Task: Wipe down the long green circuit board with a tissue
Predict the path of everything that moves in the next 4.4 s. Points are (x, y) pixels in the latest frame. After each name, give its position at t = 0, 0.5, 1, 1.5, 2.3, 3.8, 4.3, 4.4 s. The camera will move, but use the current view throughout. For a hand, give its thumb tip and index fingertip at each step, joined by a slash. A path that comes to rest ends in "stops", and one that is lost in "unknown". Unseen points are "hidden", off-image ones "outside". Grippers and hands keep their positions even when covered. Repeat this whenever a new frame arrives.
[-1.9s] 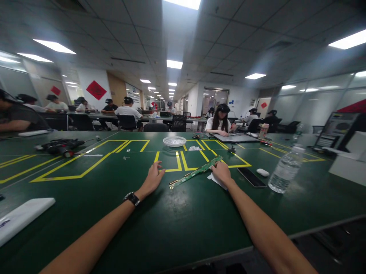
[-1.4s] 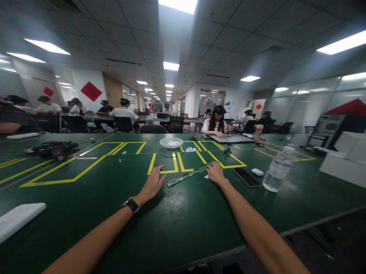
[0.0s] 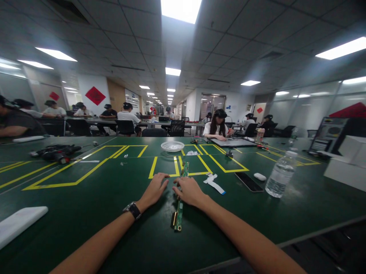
long green circuit board: (182, 192) (187, 195) (181, 189) (174, 200) (166, 206) (167, 204) stops
white flat ribbon cable with blue tip: (213, 183) (213, 183) (213, 183) (207, 182) (192, 199) (195, 197) stops
left hand: (168, 180)/(171, 178) (168, 181)/(171, 179) (175, 177)/(177, 179) (167, 175)/(172, 178) (172, 177)/(175, 178) (175, 179)/(177, 178) stops
right hand: (174, 188)/(175, 182) (179, 188)/(184, 178) (181, 187)/(176, 180) (202, 170)/(204, 169) (178, 186)/(179, 185) stops

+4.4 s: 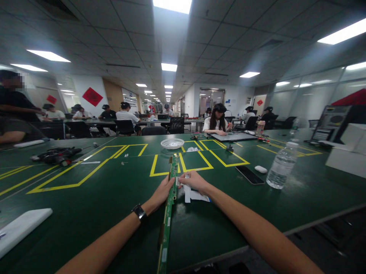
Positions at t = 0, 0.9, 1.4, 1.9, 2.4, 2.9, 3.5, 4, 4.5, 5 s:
long green circuit board: (170, 199) (177, 197) (196, 176) (197, 169) (195, 170) (195, 189) (198, 191) (197, 185) (183, 184) (170, 194)
white flat ribbon cable with blue tip: (193, 195) (199, 188) (213, 177) (215, 176) (218, 175) (218, 175) (218, 175) (218, 175) (218, 175) (214, 177)
left hand: (176, 177)/(178, 175) (170, 172)/(171, 171) (165, 173)/(166, 171) (168, 175)/(168, 173) (169, 177)/(170, 174) (170, 177)/(171, 175) (171, 181)/(173, 176) (171, 182)/(174, 177) (172, 174)/(175, 174) (168, 173)/(170, 174)
right hand: (178, 180)/(178, 182) (187, 173)/(187, 176) (211, 169)/(210, 167) (210, 169)/(207, 166) (205, 170)/(198, 166) (184, 178)/(189, 173) (188, 180)/(192, 177) (195, 182)/(193, 179) (184, 178)/(184, 177) (201, 167)/(203, 165)

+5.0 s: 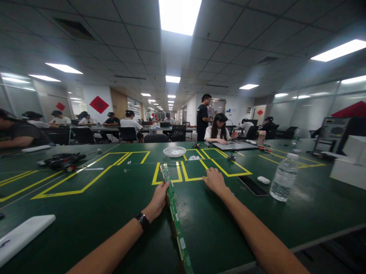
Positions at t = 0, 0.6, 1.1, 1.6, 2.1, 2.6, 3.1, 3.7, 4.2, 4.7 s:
long green circuit board: (173, 204) (172, 204) (173, 204) (173, 205) (173, 205) (173, 205) (175, 206) (185, 202) (191, 189) (192, 186)
white flat ribbon cable with blue tip: (217, 187) (213, 189) (194, 199) (196, 200) (195, 200) (195, 201) (196, 201) (204, 192) (212, 191) (209, 189)
left hand: (171, 181)/(173, 183) (176, 183)/(178, 182) (176, 183)/(179, 182) (178, 184)/(181, 182) (178, 184)/(181, 183) (178, 184)/(181, 183) (179, 187)/(182, 184) (172, 180)/(174, 180) stops
right hand: (203, 177)/(205, 175) (205, 179)/(206, 178) (184, 186)/(188, 191) (183, 186)/(187, 191) (183, 186)/(186, 192) (183, 188)/(187, 193) (182, 188)/(186, 193) (194, 178)/(196, 185) (210, 180)/(209, 179) (209, 180)/(207, 172)

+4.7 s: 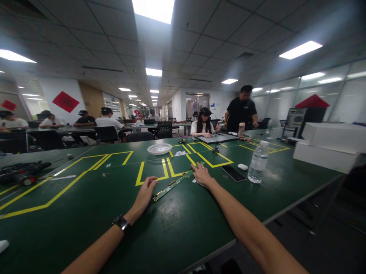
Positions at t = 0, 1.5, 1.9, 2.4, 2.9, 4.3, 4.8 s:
long green circuit board: (178, 180) (181, 179) (181, 179) (180, 177) (180, 177) (187, 180) (170, 187)
white flat ribbon cable with blue tip: (195, 181) (194, 181) (194, 181) (202, 179) (210, 178) stops
right hand: (195, 173)/(192, 165) (194, 173)/(190, 168) (193, 173)/(192, 169) (201, 168)/(195, 163) (174, 183)/(173, 178) (182, 178)/(184, 176) (171, 184)/(170, 184)

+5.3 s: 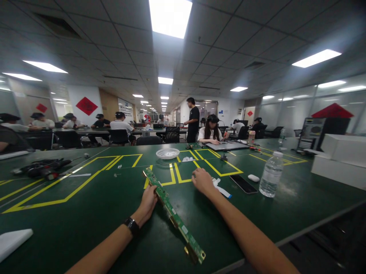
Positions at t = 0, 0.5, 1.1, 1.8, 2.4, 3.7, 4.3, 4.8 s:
long green circuit board: (166, 203) (161, 207) (165, 208) (165, 209) (165, 209) (194, 184) (191, 184) (191, 178)
white flat ribbon cable with blue tip: (221, 189) (212, 190) (187, 207) (187, 206) (188, 207) (210, 189) (205, 185) (209, 187)
left hand: (158, 186)/(158, 183) (165, 185)/(165, 189) (169, 187)/(171, 187) (170, 187)/(172, 188) (171, 188)/(172, 189) (160, 182)/(160, 180) (163, 184)/(164, 182) (165, 185)/(166, 183)
right hand: (193, 177)/(193, 177) (204, 179)/(206, 176) (174, 193)/(175, 196) (174, 192)/(174, 195) (173, 194)/(174, 197) (209, 177)/(211, 178) (208, 178)/(206, 173) (207, 179)/(204, 172)

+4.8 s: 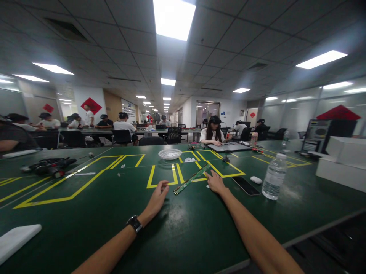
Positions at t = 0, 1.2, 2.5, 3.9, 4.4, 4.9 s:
long green circuit board: (193, 178) (186, 193) (166, 199) (163, 206) stops
left hand: (168, 185)/(169, 183) (170, 187)/(172, 185) (161, 180)/(161, 181) (165, 183)/(169, 186) (167, 182)/(171, 187) (170, 185)/(173, 188)
right hand: (209, 179)/(206, 173) (181, 191)/(185, 184) (168, 206)/(164, 195) (204, 183)/(208, 180) (205, 185)/(206, 181) (205, 188)/(204, 182)

